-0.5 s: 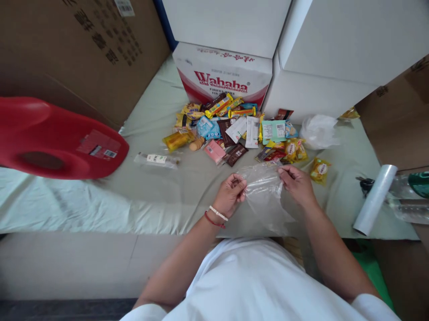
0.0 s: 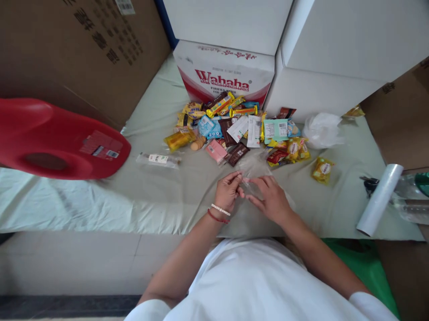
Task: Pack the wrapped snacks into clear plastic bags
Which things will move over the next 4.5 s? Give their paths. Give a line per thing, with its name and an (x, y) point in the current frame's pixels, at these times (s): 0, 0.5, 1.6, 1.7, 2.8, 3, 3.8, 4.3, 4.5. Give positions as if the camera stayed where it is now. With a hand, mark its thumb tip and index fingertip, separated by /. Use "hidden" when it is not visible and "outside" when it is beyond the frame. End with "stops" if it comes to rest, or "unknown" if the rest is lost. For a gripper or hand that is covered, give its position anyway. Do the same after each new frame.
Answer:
clear plastic bag: (258, 180) (269, 206) (266, 213) (265, 213) (276, 182) (277, 186) (265, 216) (268, 216) (262, 213)
left hand: (245, 174)/(244, 172) (255, 182)/(250, 181) (258, 196)/(250, 203) (271, 215)/(257, 217) (267, 200)/(265, 206) (268, 201)/(267, 206) (266, 203)/(263, 210) (267, 204)/(262, 209) (247, 200)/(244, 203)
right hand: (252, 193)/(251, 186) (257, 185)/(256, 191) (261, 184)/(267, 183) (261, 181)/(268, 182) (276, 186)/(272, 184) (273, 216)/(275, 203) (266, 217)/(266, 210) (270, 204)/(265, 204) (286, 197)/(283, 199)

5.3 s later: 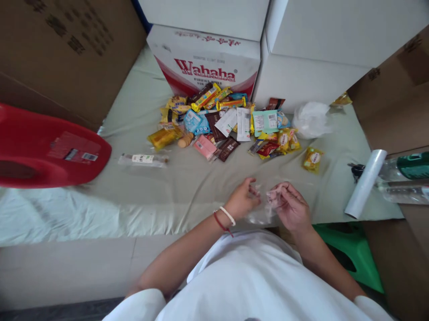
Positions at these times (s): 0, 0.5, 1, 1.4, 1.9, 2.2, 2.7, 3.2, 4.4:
clear plastic bag: (264, 205) (258, 202) (256, 195) (264, 198) (237, 199) (230, 199) (234, 199) (236, 201) (238, 191)
yellow wrapped cake snack: (312, 160) (312, 160) (312, 160) (310, 157) (238, 199) (227, 197) (235, 194) stops
left hand: (266, 200)/(258, 183) (208, 185)/(209, 193) (246, 191)/(236, 193) (231, 201)/(226, 181) (218, 207)/(208, 183) (213, 196)/(203, 172) (203, 201)/(210, 192) (207, 225)/(210, 200) (211, 191)/(210, 196)
right hand: (283, 188)/(280, 192) (295, 213)/(290, 202) (269, 192)/(268, 179) (307, 159)/(318, 152) (249, 202)/(231, 199) (237, 202)/(223, 195) (271, 225)/(262, 223) (258, 223)/(252, 208) (225, 170)/(224, 170)

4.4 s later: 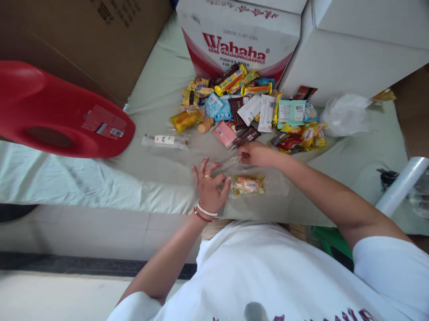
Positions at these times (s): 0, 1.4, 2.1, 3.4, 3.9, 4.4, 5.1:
clear plastic bag: (253, 183) (254, 182) (268, 182) hidden hidden hidden hidden
yellow wrapped cake snack: (247, 185) (251, 182) (264, 179) hidden hidden hidden hidden
clear plastic bag: hidden hidden hidden hidden hidden (380, 82) (262, 172)
left hand: (228, 179)/(226, 184) (252, 196)/(256, 182) (276, 205)/(284, 202) unknown
right hand: (242, 160)/(241, 160) (269, 180)/(266, 178) (279, 183)/(274, 186) unknown

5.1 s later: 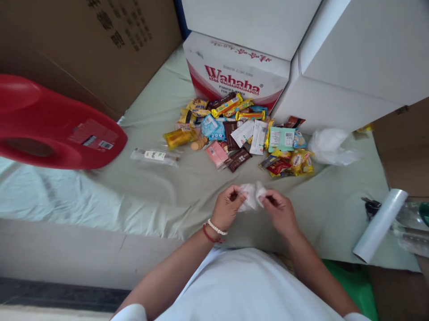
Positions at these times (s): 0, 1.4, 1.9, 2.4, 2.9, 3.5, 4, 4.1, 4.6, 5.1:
clear plastic bag: (251, 196) (256, 206) (255, 206) (259, 196) (254, 203) (259, 210) (259, 213) (257, 212) (248, 201) (247, 216)
left hand: (250, 194)/(243, 197) (238, 194)/(236, 197) (261, 206)/(255, 207) (254, 204)/(249, 212) (252, 207)/(254, 208) (258, 208)/(252, 213) (246, 215)/(236, 214) (246, 217)/(237, 208) (226, 190)/(222, 199) (238, 206)/(239, 220)
right hand: (261, 198)/(260, 199) (280, 203)/(280, 208) (262, 224)/(255, 223) (262, 216)/(258, 218) (260, 214)/(258, 215) (257, 218)/(263, 220) (278, 204)/(274, 199) (271, 207)/(267, 191) (283, 205)/(286, 205) (248, 206)/(245, 202)

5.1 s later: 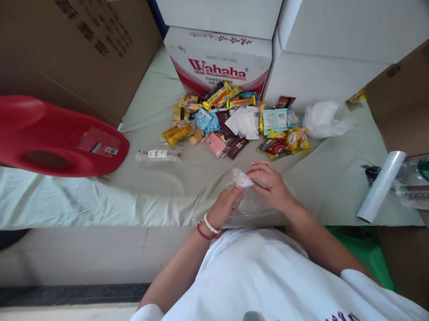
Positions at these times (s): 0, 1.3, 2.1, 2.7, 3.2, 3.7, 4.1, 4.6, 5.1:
folded translucent plastic bag: (245, 120) (245, 120) (245, 120) (245, 120) (263, 110) (260, 117) stops
dark brown snack packet: (237, 147) (237, 147) (237, 147) (232, 149) (256, 130) (225, 111) (228, 117) (238, 191) (245, 193)
dark brown snack packet: (225, 124) (225, 124) (225, 124) (225, 124) (225, 124) (227, 127) (228, 124) (235, 188) (244, 189)
left hand: (240, 183)/(243, 198) (238, 194)/(244, 181) (236, 185)/(236, 169) (229, 197)/(221, 180) (229, 196)/(221, 179) (229, 197)/(221, 179) (229, 197)/(221, 179) (228, 196)/(220, 179) (221, 195)/(218, 180)
right hand: (249, 182)/(245, 180) (256, 165)/(249, 155) (260, 206)/(254, 189) (240, 151)/(232, 144) (249, 129)/(255, 124) (221, 118)/(231, 109) (225, 131)/(231, 115) (243, 196)/(240, 182) (247, 199)/(247, 188)

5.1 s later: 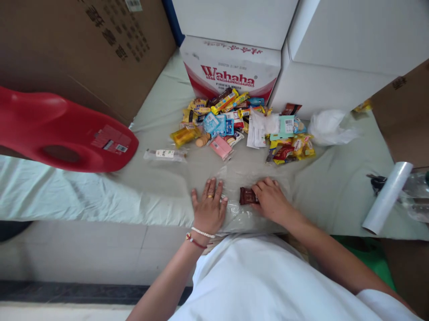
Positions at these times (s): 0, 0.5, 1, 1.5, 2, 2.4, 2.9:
clear plastic bag: (251, 198) (250, 198) (249, 191) (244, 186) (248, 186) (240, 185) (259, 190)
dark brown snack packet: (249, 196) (253, 192) (253, 192) (253, 192) (253, 192) (239, 190) (253, 188)
dark brown snack packet: (248, 192) (253, 186) (253, 186) (253, 186) (253, 186) (239, 183) (255, 183)
left hand: (224, 198)/(222, 182) (219, 229)/(223, 200) (228, 220)/(228, 202) (211, 185)/(209, 192) (223, 189)/(228, 184) (222, 181)/(214, 167) (241, 188)/(244, 188)
right hand: (250, 203)/(250, 192) (278, 223)/(272, 224) (266, 182)/(274, 186) (270, 179)/(276, 183) (241, 165)/(240, 163) (243, 190)/(244, 191) (246, 202)/(240, 201)

